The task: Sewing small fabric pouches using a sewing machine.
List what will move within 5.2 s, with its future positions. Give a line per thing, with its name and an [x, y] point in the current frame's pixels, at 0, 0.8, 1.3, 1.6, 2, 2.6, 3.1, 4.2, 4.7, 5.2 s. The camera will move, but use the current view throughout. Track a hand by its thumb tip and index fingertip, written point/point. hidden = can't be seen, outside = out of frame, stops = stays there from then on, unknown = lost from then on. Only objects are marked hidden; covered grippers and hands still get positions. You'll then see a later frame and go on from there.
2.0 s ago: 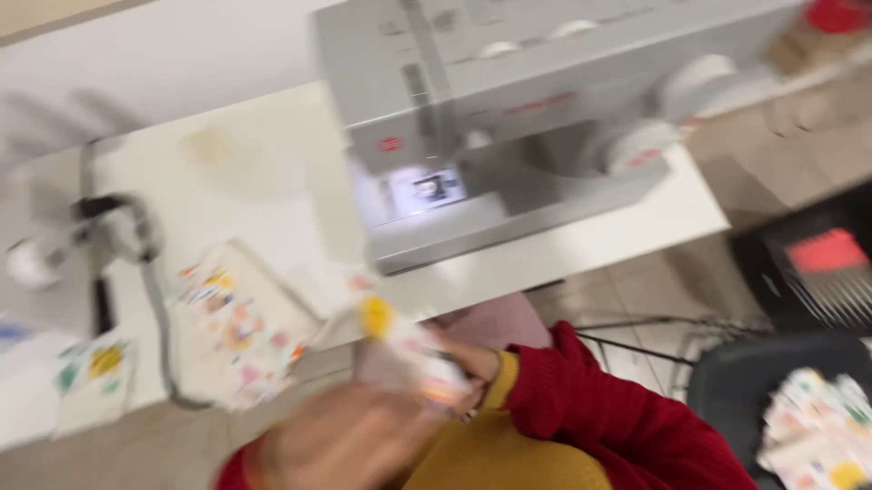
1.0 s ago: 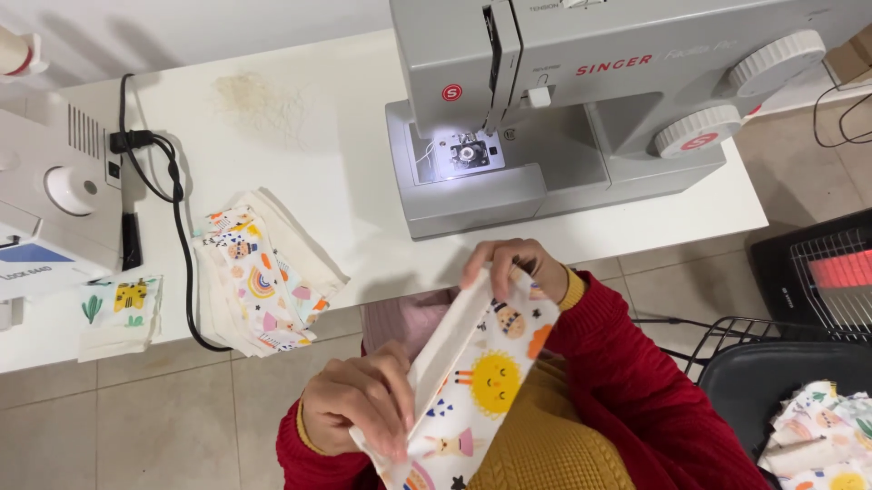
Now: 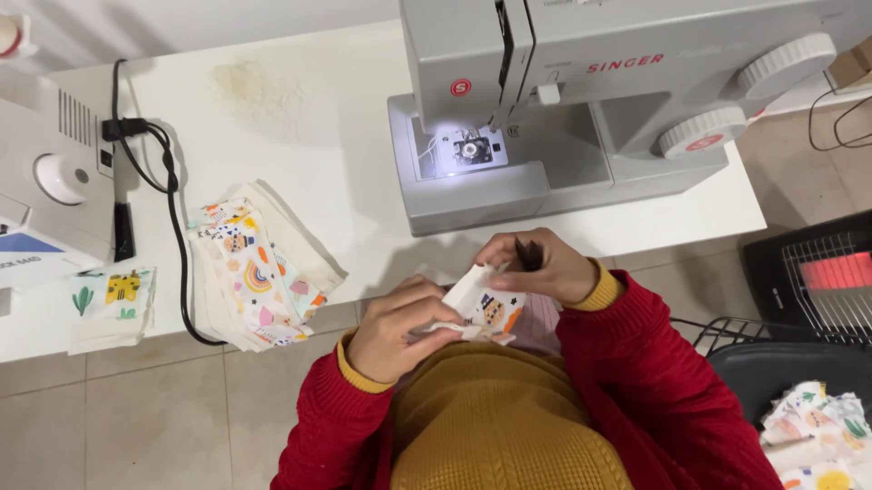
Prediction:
printed fabric pouch piece: [482, 308] [460, 310] [457, 306] [470, 318] [480, 305] [469, 315] [473, 310] [467, 309] [464, 308] [473, 316]
black thread snips: [527, 255] [515, 291] [509, 304] [516, 293] [545, 270] [522, 299] [529, 296] [523, 297] [521, 295] [519, 278]
left hand: [459, 335]/[453, 323] [459, 308]/[431, 302] [463, 307]/[435, 303] [466, 311]/[438, 302] [445, 315]/[429, 304] [478, 305]/[459, 282] [465, 297]/[453, 283] [455, 297]/[461, 284] [467, 307]/[463, 283] [462, 296]/[458, 263]
right hand: [496, 287]/[477, 267] [472, 307]/[468, 290] [476, 303]/[467, 287] [481, 285]/[478, 278] [516, 258]/[513, 253] [487, 287]/[486, 285] [482, 298]/[483, 269] [483, 293]/[486, 277] [483, 294]/[484, 273] [482, 282]/[482, 270]

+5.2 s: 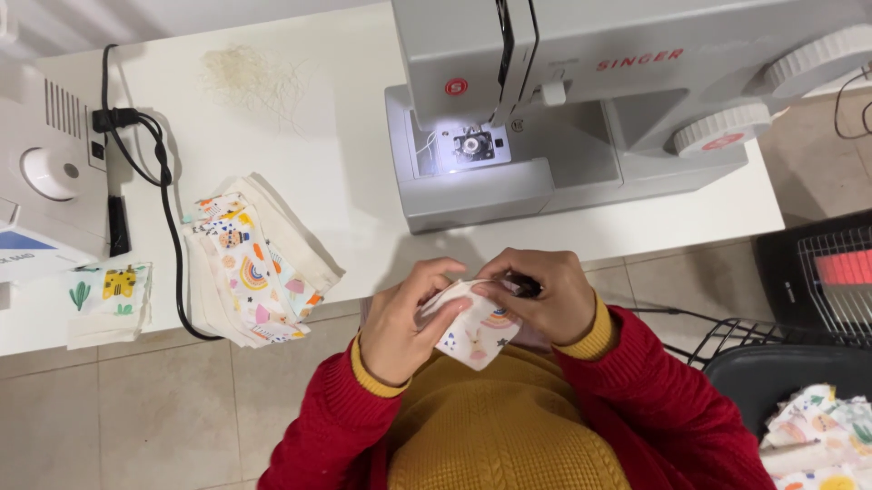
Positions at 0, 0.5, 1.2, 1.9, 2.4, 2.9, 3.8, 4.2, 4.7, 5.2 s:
printed fabric pouch piece: [474, 324] [452, 198] [454, 197] [467, 181] [455, 191] [456, 191] [462, 181] [467, 176] [459, 167] [457, 153]
black thread snips: [523, 284] [503, 176] [500, 174] [502, 178] [503, 186] [501, 189] [500, 179] [494, 173] [502, 175] [524, 153]
left hand: [464, 303]/[460, 270] [421, 146]/[410, 128] [316, 116]/[327, 102] [484, 230]/[471, 170] [394, 155]/[384, 92] [316, 136]/[311, 82] [401, 188]/[414, 137] [478, 218]/[468, 145] [476, 206]/[462, 146] [471, 187]/[457, 159]
right hand: [484, 288]/[485, 276] [482, 196]/[494, 161] [487, 188]/[498, 152] [495, 186]/[507, 155] [507, 177]/[494, 157] [508, 181]/[492, 159] [504, 173]/[494, 147] [507, 175]/[496, 152] [510, 177]/[484, 152] [534, 151]/[527, 117]

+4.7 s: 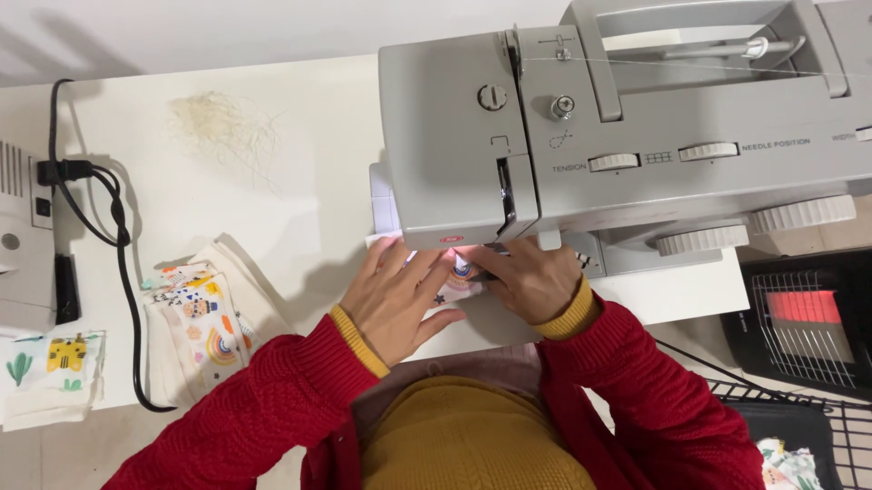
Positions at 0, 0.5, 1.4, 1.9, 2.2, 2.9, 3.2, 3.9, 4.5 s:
printed fabric pouch piece: [443, 268] [441, 254] [439, 250] [439, 250] [422, 248] [417, 252] [415, 251] [427, 258] [428, 253]
black thread snips: [486, 272] [508, 249] hidden hidden [491, 280] [510, 300] [506, 315] [574, 325] [581, 327]
left hand: [460, 315]/[447, 252] [454, 291]/[441, 259] [462, 282]/[466, 250] [462, 303]/[472, 251] [466, 330]/[442, 263] [474, 315]/[449, 257] [471, 311]/[462, 255] [474, 311]/[468, 255] [473, 314]/[471, 260]
right hand: [494, 271]/[469, 252] [518, 244]/[512, 216] [527, 204]/[526, 173] [517, 227]/[518, 194] [494, 275]/[473, 257] [514, 283]/[481, 268] [515, 297]/[479, 275] [580, 261]/[552, 253] [586, 270]/[553, 256]

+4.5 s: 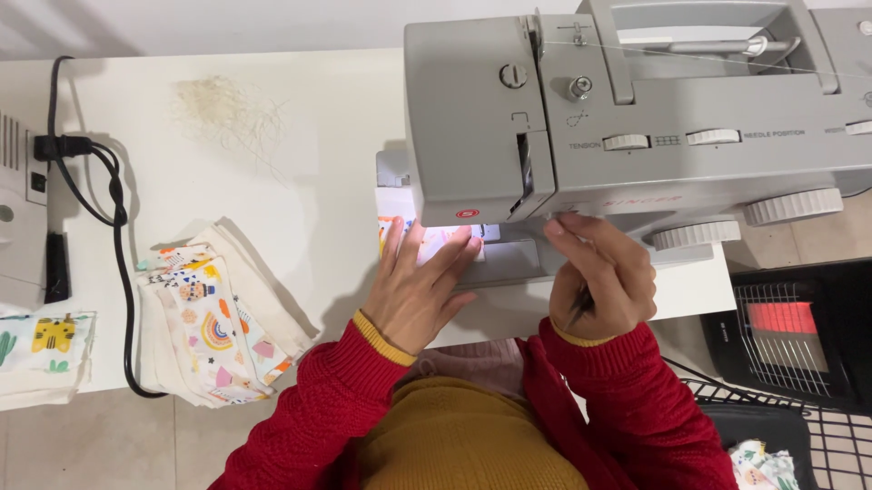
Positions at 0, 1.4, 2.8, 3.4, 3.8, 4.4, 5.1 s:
printed fabric pouch piece: [428, 233] [402, 212] [393, 191] [393, 187] [396, 189] [398, 175] [435, 253]
black thread snips: [580, 304] [490, 272] [573, 305] [574, 301] [578, 302] hidden hidden
left hand: [470, 295]/[471, 241] [470, 291]/[452, 234] [465, 266]/[436, 247] [469, 258]/[456, 234] [466, 269]/[441, 235] [419, 250]/[403, 182] [416, 252]/[405, 235]
right hand: [586, 250]/[556, 232] [505, 255]/[477, 233] [581, 243]/[557, 226] [570, 228]/[557, 235] [582, 236]/[560, 228] [543, 219]/[552, 237] [541, 190]/[546, 217]

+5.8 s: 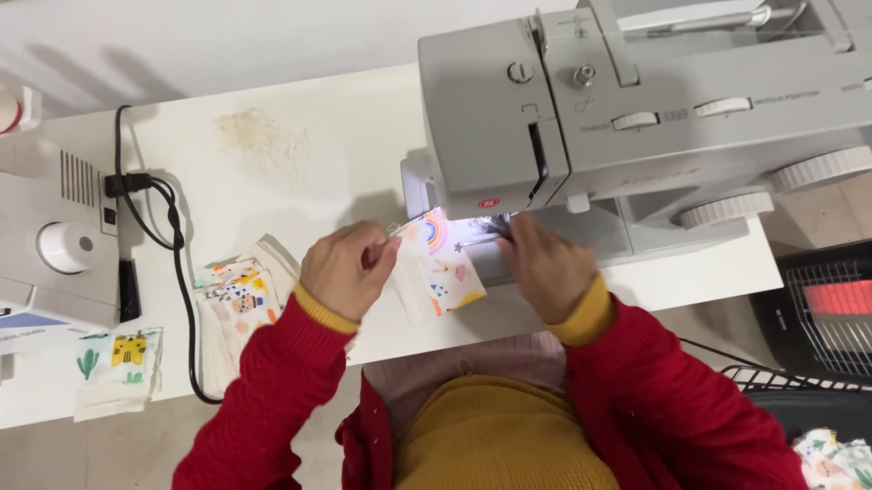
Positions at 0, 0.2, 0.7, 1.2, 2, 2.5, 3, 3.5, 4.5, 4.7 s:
printed fabric pouch piece: [436, 265] [430, 276] [424, 276] [433, 269] [431, 266] [440, 263] [441, 262] [425, 249] [429, 246] [433, 267]
black thread snips: [496, 229] [462, 232] [479, 235] [457, 301] [464, 295] [479, 287] [481, 288] [422, 264] [422, 266] [453, 269]
left hand: [395, 240]/[373, 257] [391, 257]/[371, 273] [387, 254]/[364, 275] [406, 281]/[405, 253] [441, 303]/[428, 316] [362, 278]/[368, 277] [391, 273]/[377, 251] [387, 270]/[385, 268] [362, 259]/[365, 259] [310, 215]/[314, 207]
right hand: [502, 243]/[518, 223] [465, 243]/[487, 232] [468, 248]/[495, 241] [465, 283]/[458, 275] [467, 275]/[464, 277] [480, 263]/[476, 270] [480, 266]/[477, 269] [424, 277]/[435, 247] [420, 281]/[434, 254] [454, 282]/[460, 256]

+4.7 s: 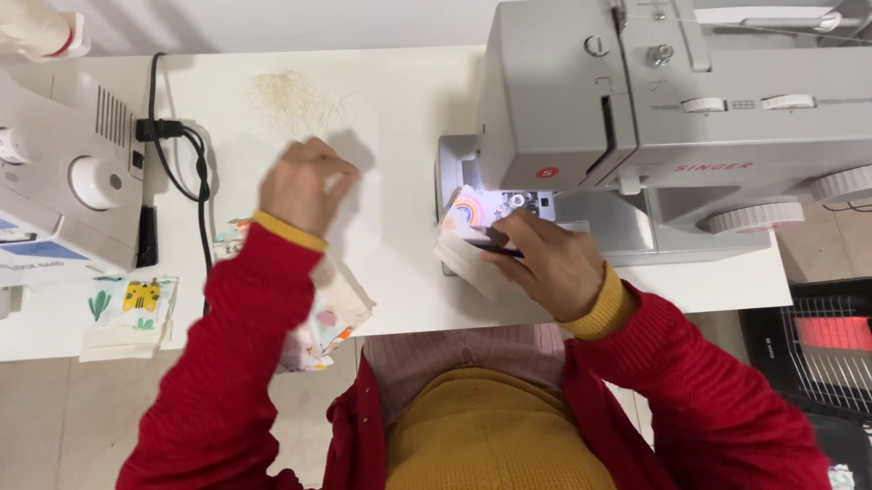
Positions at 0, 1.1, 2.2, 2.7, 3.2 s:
printed fabric pouch piece: [471, 240] [487, 258] [485, 240] [495, 235] [507, 236]
black thread snips: [492, 244] [510, 295] [499, 248] [508, 241] [532, 250]
left hand: [349, 177]/[355, 170] [466, 198]/[456, 191] [337, 159]/[336, 157] [476, 251]/[493, 212] [494, 248]/[504, 205]
right hand: [490, 257]/[501, 232] [518, 293]/[507, 257] [496, 262]/[506, 211] [509, 251]/[512, 209] [542, 237]/[528, 212]

